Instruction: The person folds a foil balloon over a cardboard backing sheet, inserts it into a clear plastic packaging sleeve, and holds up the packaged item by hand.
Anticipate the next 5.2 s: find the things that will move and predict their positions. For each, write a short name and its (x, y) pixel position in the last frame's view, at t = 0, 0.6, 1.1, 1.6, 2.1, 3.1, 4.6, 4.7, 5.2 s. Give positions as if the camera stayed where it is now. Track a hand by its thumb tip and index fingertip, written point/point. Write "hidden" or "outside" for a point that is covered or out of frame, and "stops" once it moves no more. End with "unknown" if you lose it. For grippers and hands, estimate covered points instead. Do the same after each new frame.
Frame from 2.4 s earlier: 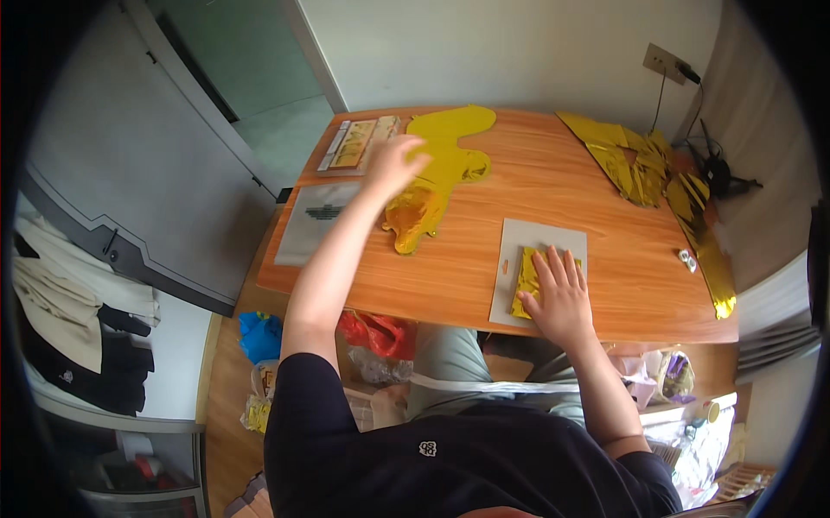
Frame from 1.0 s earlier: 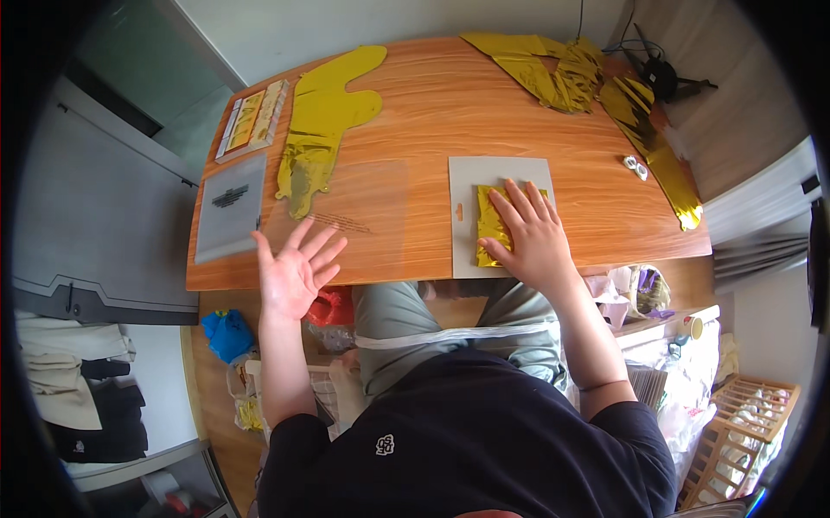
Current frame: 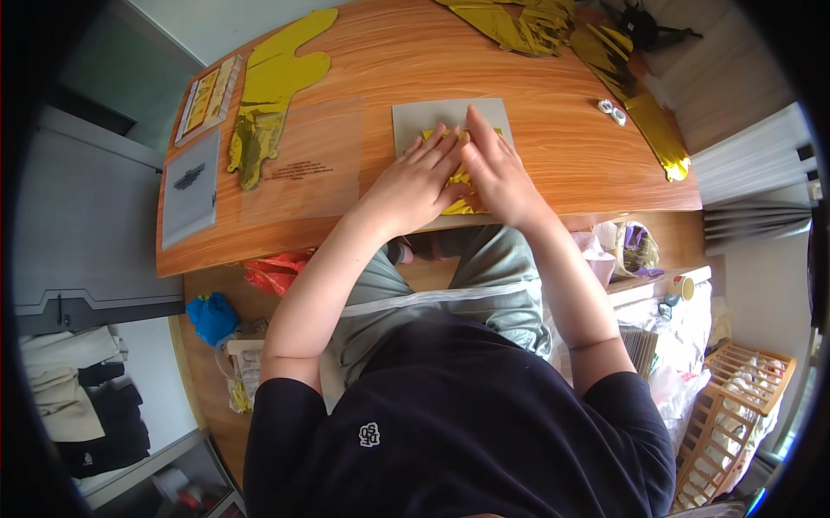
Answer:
left hand: (463, 184)/(462, 134) (467, 204)/(464, 144) (483, 194)/(478, 128) (487, 194)/(495, 143) (487, 190)/(493, 143) (487, 209)/(495, 143) (484, 212)/(493, 139) (482, 210)/(489, 136) (463, 207)/(469, 138)
right hand: (463, 144)/(472, 110) (471, 172)/(465, 127) (469, 174)/(470, 124) (514, 215)/(511, 195) (499, 236)/(490, 216) (492, 249)/(494, 218) (494, 163)/(487, 130) (443, 164)/(454, 121) (458, 155)/(467, 116)

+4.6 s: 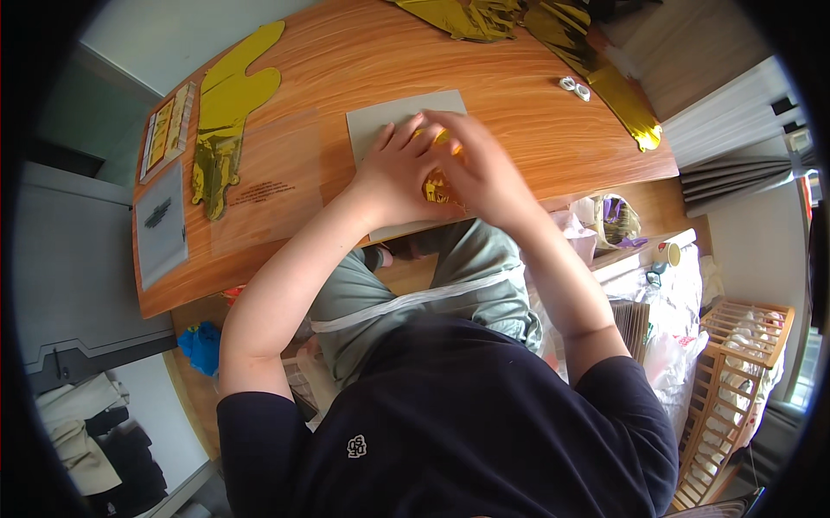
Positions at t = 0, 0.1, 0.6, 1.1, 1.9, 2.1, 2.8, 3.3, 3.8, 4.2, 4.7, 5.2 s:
folded gold foil balloon: (437, 175) (438, 167) (427, 172) (423, 172) (429, 172) (428, 168) (430, 164) (459, 160) (467, 150) (466, 146) (465, 142) (449, 157)
grey cardboard backing sheet: (416, 164) (416, 164) (416, 164) (416, 164) (416, 164) (416, 164) (416, 164) (445, 158) (454, 148) (455, 144) (456, 139) (439, 153)
clear plastic sleeve with printed text: (265, 183) (265, 183) (265, 183) (265, 183) (265, 183) (265, 183) (277, 194) (302, 204) (319, 197) (339, 194) (339, 189) (343, 186)
left hand: (454, 210)/(455, 133) (452, 208)/(450, 131) (432, 208)/(429, 135) (417, 223)/(423, 160) (412, 229)/(387, 123) (415, 231)/(387, 119) (291, 214)/(269, 185) (376, 221)/(358, 173) (384, 220)/(376, 177) (402, 206)/(374, 151) (380, 198)/(364, 156) (396, 192)/(358, 146)
right hand: (457, 159)/(446, 126) (404, 167)/(411, 121) (419, 155)/(424, 113) (392, 188)/(404, 128) (403, 205)/(396, 143) (402, 200)/(394, 138) (408, 194)/(402, 136) (436, 184)/(436, 125) (438, 166)/(450, 113) unknown

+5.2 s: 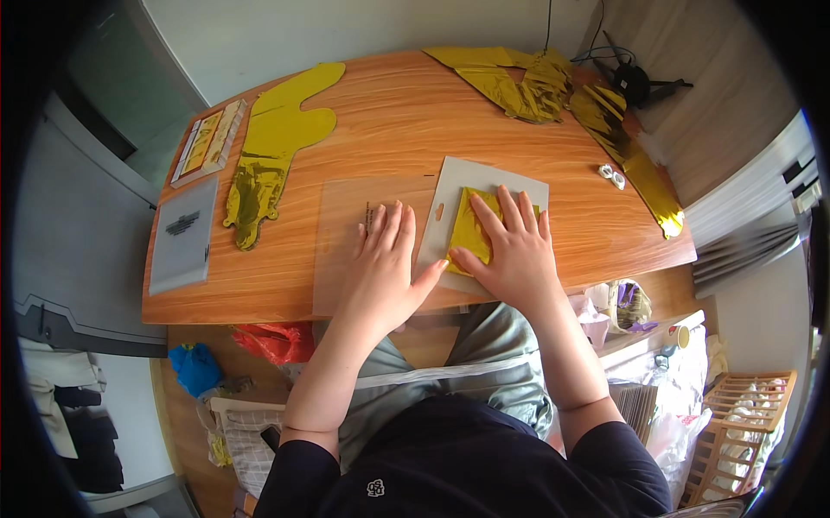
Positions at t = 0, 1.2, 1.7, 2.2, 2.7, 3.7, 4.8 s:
folded gold foil balloon: (493, 234) (485, 244) (455, 241) (431, 245) stops
grey cardboard backing sheet: (485, 229) (478, 237) (448, 236) (421, 241) (416, 241) (414, 241) hidden
left hand: (438, 261)/(406, 208) (437, 245)/(422, 200) (424, 247)/(407, 199) (415, 259)/(402, 193) (423, 264)/(405, 196) (435, 260)/(440, 199) unknown
right hand: (458, 250)/(480, 195) (459, 250)/(464, 206) (432, 238)/(442, 185) (389, 247)/(417, 180) (459, 282)/(455, 222) (474, 290)/(461, 275) (459, 281)/(460, 265)

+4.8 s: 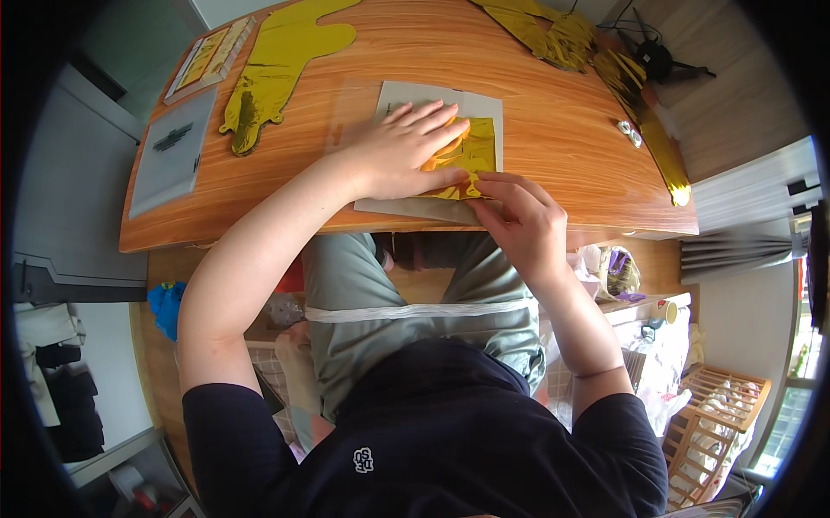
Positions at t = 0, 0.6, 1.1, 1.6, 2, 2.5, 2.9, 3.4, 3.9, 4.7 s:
folded gold foil balloon: (449, 158) (449, 157) (449, 157) (449, 159) (449, 160) (444, 162) (450, 160) (455, 151) (405, 151) (423, 132)
grey cardboard backing sheet: hidden hidden hidden (434, 153) (433, 154) (430, 155) (432, 155) (432, 146) (376, 145) hidden
clear plastic sleeve with printed text: hidden hidden hidden (400, 152) (400, 152) (398, 151) (401, 150) (407, 143) (359, 126) hidden
right hand: (476, 202)/(480, 183) (470, 204)/(478, 183) (480, 200)/(473, 180) (496, 222)/(473, 195) (512, 228)/(486, 207) (520, 226)/(499, 207) (502, 183)/(496, 158) (469, 220)/(476, 169) (427, 228)/(433, 172) (420, 230)/(422, 157)

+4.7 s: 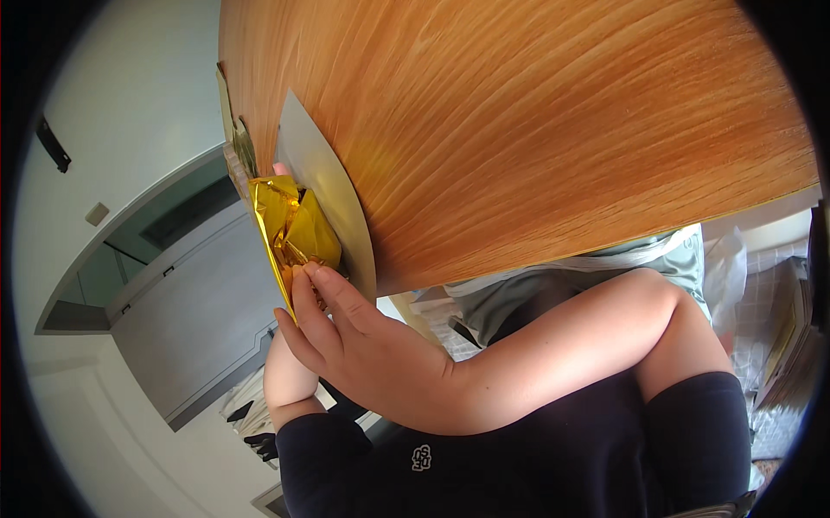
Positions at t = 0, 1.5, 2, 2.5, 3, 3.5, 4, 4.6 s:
folded gold foil balloon: (292, 240) (357, 207) (358, 207) (350, 214) (358, 207) stops
right hand: (331, 355)/(287, 309) (437, 272)/(398, 266) (435, 265)/(390, 259) (419, 259)/(376, 264) (425, 258)/(391, 261) (428, 268)/(387, 264) (451, 281)/(400, 263) (452, 288)/(404, 278)

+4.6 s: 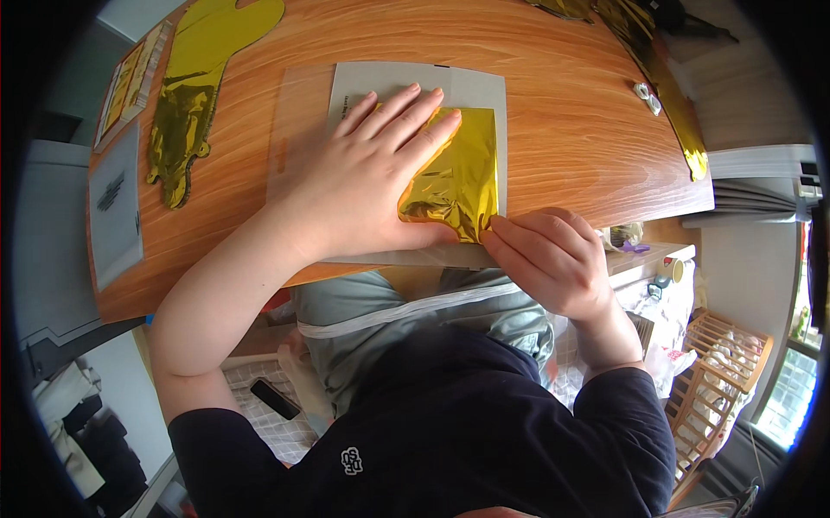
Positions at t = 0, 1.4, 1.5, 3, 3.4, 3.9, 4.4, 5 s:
folded gold foil balloon: (437, 174) (434, 174) (435, 175) (391, 162) (378, 163) (370, 161) (370, 168) (375, 178)
grey cardboard backing sheet: hidden (419, 162) (420, 163) (384, 153) (379, 152) (368, 151) (369, 158) (370, 164)
right hand: (513, 255)/(497, 235) (470, 259)/(461, 135) (470, 260)/(462, 135) (440, 245)/(454, 120) (432, 230)/(433, 144) (425, 228)/(434, 137) (426, 242)/(424, 155) (432, 249)/(431, 176)

